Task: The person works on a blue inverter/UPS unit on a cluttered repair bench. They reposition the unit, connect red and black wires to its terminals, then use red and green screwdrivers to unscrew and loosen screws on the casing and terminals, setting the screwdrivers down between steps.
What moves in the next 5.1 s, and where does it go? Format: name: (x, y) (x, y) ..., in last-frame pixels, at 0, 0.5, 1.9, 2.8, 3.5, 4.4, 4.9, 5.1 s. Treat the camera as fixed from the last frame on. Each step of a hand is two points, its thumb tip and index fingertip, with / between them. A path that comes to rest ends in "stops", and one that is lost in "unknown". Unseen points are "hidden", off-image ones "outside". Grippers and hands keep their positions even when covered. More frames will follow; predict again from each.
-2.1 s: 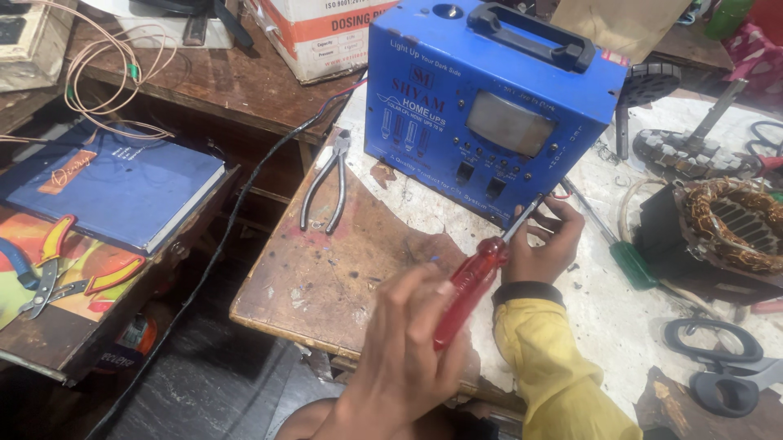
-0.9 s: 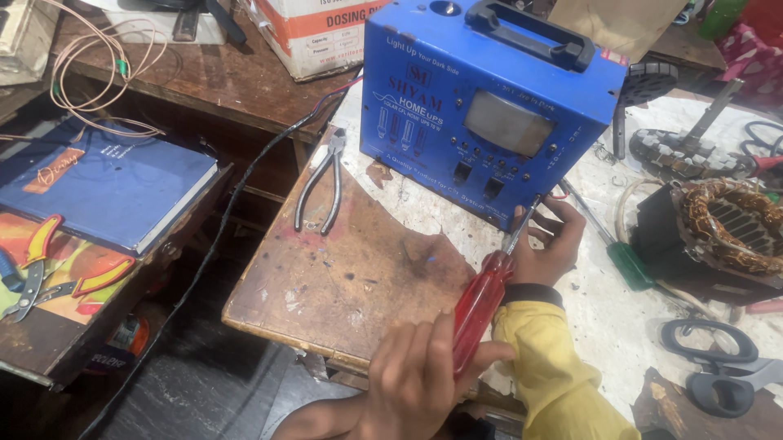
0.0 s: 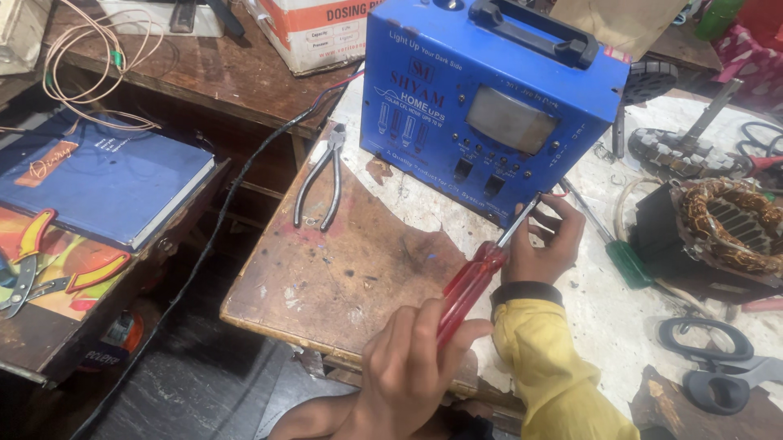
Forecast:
red-handled screwdriver: (481, 269) (472, 270) (410, 228) (411, 235) stops
green-handled screwdriver: (608, 235) (608, 235) (608, 235) (608, 235) (608, 235) (604, 226) (615, 278) (536, 292)
left hand: (486, 327)/(445, 292) (462, 316)/(420, 281) (385, 238)/(388, 213) (545, 209)/(544, 196) (574, 210)/(558, 201) (647, 301)/(632, 263) (650, 348)/(649, 312) (562, 357)/(556, 319)
right hand: (519, 207)/(545, 199) (521, 206)/(546, 198) (528, 213)/(548, 201) (582, 214)/(547, 205) (617, 211)/(579, 200) (554, 216)/(566, 193) (571, 219)/(555, 210) (573, 220)/(539, 208)

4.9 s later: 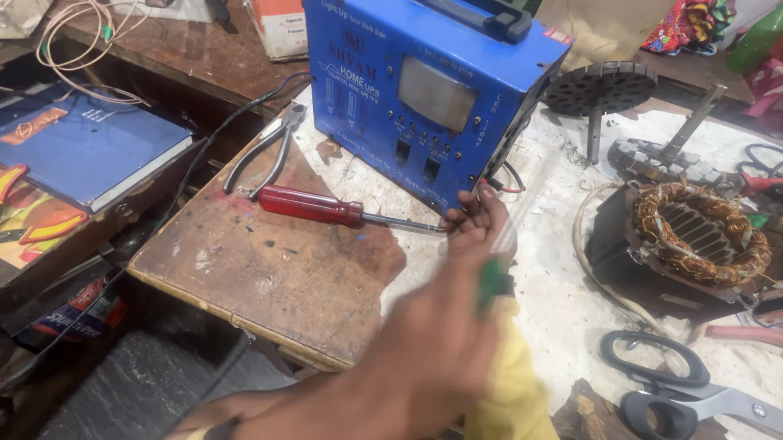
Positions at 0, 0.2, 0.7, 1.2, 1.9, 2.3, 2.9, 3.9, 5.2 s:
green-handled screwdriver: (500, 251) (423, 264) (388, 267) (391, 264) (390, 263) (393, 261) (390, 263) (384, 256) (395, 261)
left hand: (492, 314)/(485, 268) (407, 321)/(400, 275) (362, 328)/(370, 286) (366, 317)/(362, 278) (363, 318)/(355, 278) (366, 316)/(358, 277) (364, 316)/(356, 277) (353, 306)/(319, 271) (368, 313)/(352, 285)
right hand: (491, 200)/(478, 191) (490, 199)/(458, 185) (460, 189)/(434, 178) (464, 189)/(442, 180) (458, 188)/(439, 182) (460, 187)/(440, 180) (457, 188)/(438, 182) (452, 184)/(435, 182) (459, 190)/(439, 189)

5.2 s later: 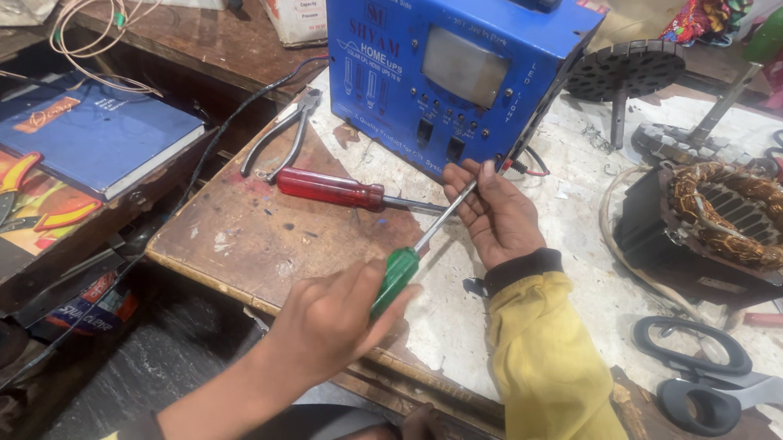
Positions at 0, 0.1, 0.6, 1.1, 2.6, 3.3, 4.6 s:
green-handled screwdriver: (425, 238) (427, 237) (407, 217) (404, 220) (393, 209) (475, 195) (569, 194)
left hand: (403, 288)/(386, 258) (415, 288)/(388, 264) (381, 261)/(361, 248) (372, 255)/(353, 246) (361, 238)/(341, 226) (427, 246)/(433, 222) (295, 228)/(300, 183)
right hand: (490, 166)/(468, 167) (490, 164)/(468, 166) (481, 166)/(469, 170) (478, 166)/(470, 172) (476, 165)/(463, 172) (506, 177)/(452, 170) (479, 205)/(458, 207)

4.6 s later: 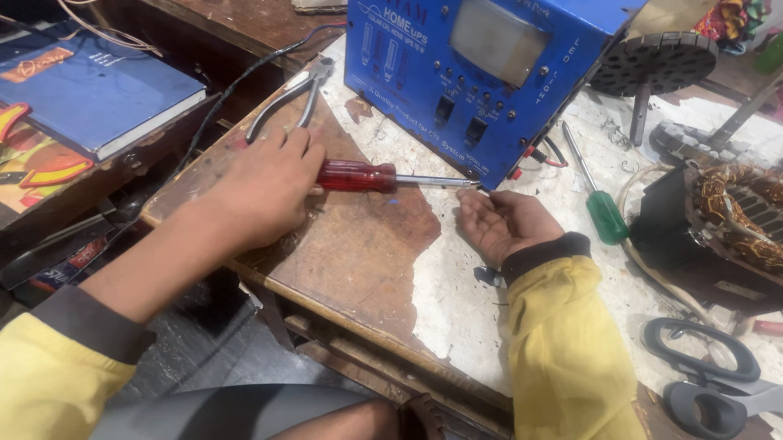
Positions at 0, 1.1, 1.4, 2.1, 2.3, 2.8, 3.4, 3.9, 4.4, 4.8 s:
red-handled screwdriver: (373, 178) (411, 207) (416, 209) (420, 205) (416, 211) (412, 218) (416, 219) (391, 218) (397, 216) (399, 218)
left hand: (305, 199)/(313, 151) (336, 266)/(343, 216) (350, 270)/(350, 218) (349, 253)/(353, 208) (356, 263)/(349, 228) (384, 265)/(363, 239) (399, 270)/(373, 249) (379, 260)/(332, 206) (371, 243)/(334, 208) (369, 247)/(352, 216)
right hand: (497, 191)/(474, 192) (472, 162)/(457, 149) (474, 164)/(459, 152) (477, 163)/(460, 150) (477, 163)/(460, 155) (479, 163)/(463, 161) (482, 160)/(468, 161) (482, 157)/(465, 165) (488, 152)/(467, 162) (498, 153)/(471, 158)

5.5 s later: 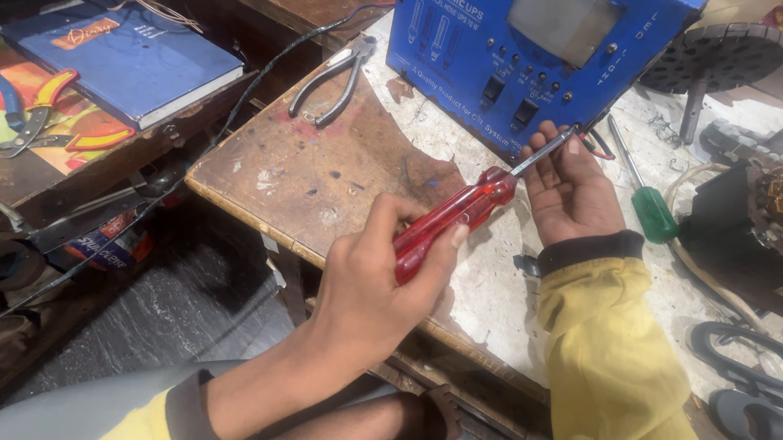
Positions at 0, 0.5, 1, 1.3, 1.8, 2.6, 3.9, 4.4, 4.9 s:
red-handled screwdriver: (483, 197) (502, 196) (475, 182) (491, 208) (490, 202) (502, 220) (483, 206) (485, 209) (480, 213)
left hand: (452, 243)/(427, 221) (456, 242)/(464, 240) (462, 209)/(419, 178) (478, 259)/(450, 243) (479, 258)/(444, 210) (466, 264)/(426, 181) (467, 242)/(418, 233) (447, 254)/(429, 201) (464, 259)/(430, 213)
right hand: (571, 144)/(562, 132) (576, 138)/(566, 134) (571, 140)/(566, 135) (571, 146)/(566, 137) (574, 150)/(567, 136) (578, 166)/(572, 137) (576, 162)/(570, 139) (575, 162)/(572, 139) (569, 160)/(568, 135)

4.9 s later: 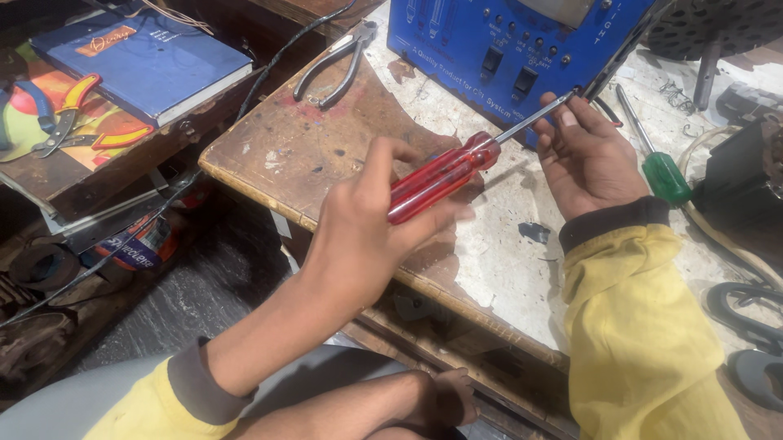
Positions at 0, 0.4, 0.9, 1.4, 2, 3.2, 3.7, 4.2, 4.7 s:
red-handled screwdriver: (469, 159) (472, 160) (471, 168) (469, 170) (466, 174) (476, 184) (412, 140) stops
left hand: (456, 206)/(421, 163) (449, 200)/(428, 188) (448, 214)/(427, 169) (454, 205)/(433, 192) (453, 202)/(421, 199) (457, 210)/(429, 206) (409, 156)/(400, 119) (572, 104)/(590, 79) (587, 82)/(568, 98)
right hand: (566, 117)/(565, 94) (568, 119)/(569, 96) (568, 115)/(568, 96) (569, 120)/(569, 97) (572, 126)/(569, 96) (574, 129)/(571, 120) (594, 149)/(561, 146) (741, 170)/(712, 166) (735, 186)/(697, 186)

